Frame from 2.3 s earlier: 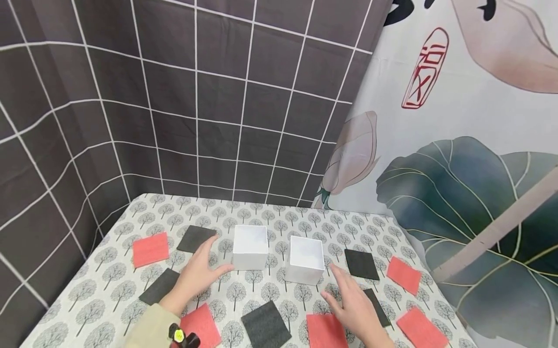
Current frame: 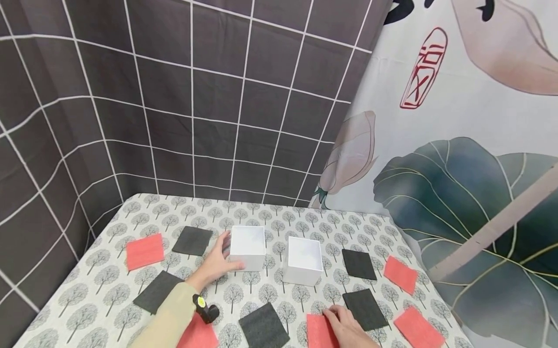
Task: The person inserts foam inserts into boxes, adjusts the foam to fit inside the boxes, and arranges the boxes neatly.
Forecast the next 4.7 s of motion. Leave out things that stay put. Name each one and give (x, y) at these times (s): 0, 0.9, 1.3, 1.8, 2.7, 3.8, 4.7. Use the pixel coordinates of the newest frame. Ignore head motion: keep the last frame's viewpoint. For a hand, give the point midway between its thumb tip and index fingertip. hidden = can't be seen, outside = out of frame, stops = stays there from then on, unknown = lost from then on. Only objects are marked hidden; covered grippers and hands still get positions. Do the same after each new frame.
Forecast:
red foam square: (321, 331) (319, 324) (319, 319) (313, 312) (295, 290) (278, 266) (263, 246)
right hand: (323, 335) (322, 327) (322, 321) (318, 313) (302, 293) (283, 266) (268, 246)

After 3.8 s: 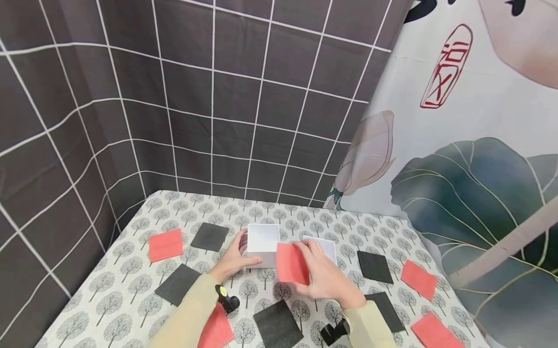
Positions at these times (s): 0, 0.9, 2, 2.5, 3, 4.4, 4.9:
red foam square: (292, 264) (277, 244) (262, 235) (261, 236) (262, 237) (261, 238) (257, 238)
right hand: (297, 264) (282, 244) (270, 233) (266, 234) (263, 238) (264, 239) (256, 239)

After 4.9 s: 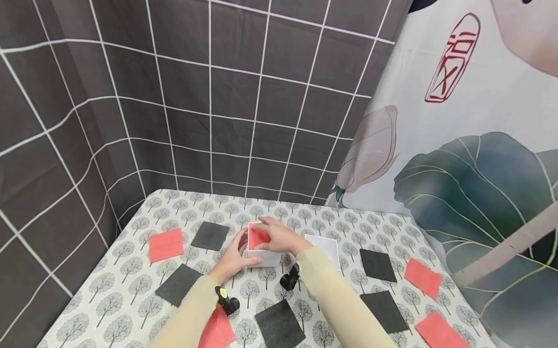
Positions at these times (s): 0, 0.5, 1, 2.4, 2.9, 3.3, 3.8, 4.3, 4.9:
right hand: (256, 238) (258, 238) (263, 235) (286, 283) (304, 294) (324, 297) (349, 302) (379, 309) (422, 319)

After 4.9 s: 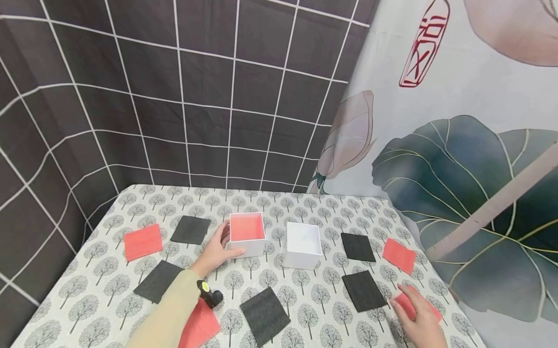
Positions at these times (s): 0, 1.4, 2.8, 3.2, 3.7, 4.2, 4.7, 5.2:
red foam square: (417, 308) (411, 304) (415, 296) (407, 293) (387, 287) (369, 284) (347, 280) (324, 278)
right hand: (399, 295) (419, 310) (421, 301) (412, 298) (392, 291) (372, 288) (349, 282) (327, 280)

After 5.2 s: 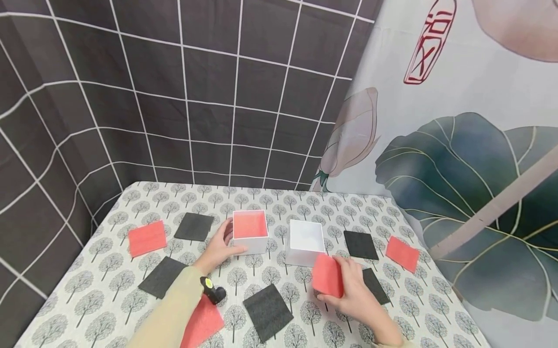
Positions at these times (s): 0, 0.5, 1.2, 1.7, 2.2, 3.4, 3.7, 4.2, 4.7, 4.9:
red foam square: (328, 276) (309, 273) (290, 265) (280, 253) (269, 239) (250, 219) (247, 221) stops
right hand: (330, 278) (311, 277) (294, 267) (283, 254) (273, 240) (253, 220) (250, 221) (249, 223) stops

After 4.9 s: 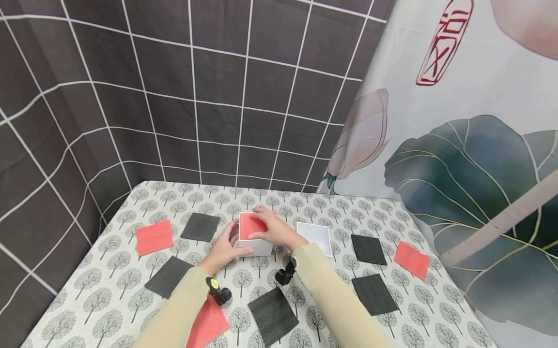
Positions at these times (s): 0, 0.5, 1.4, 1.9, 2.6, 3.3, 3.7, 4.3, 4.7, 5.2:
right hand: (252, 226) (252, 227) (255, 225) (261, 230) (264, 248) (275, 260) (291, 268) (327, 266) (354, 260) (391, 254)

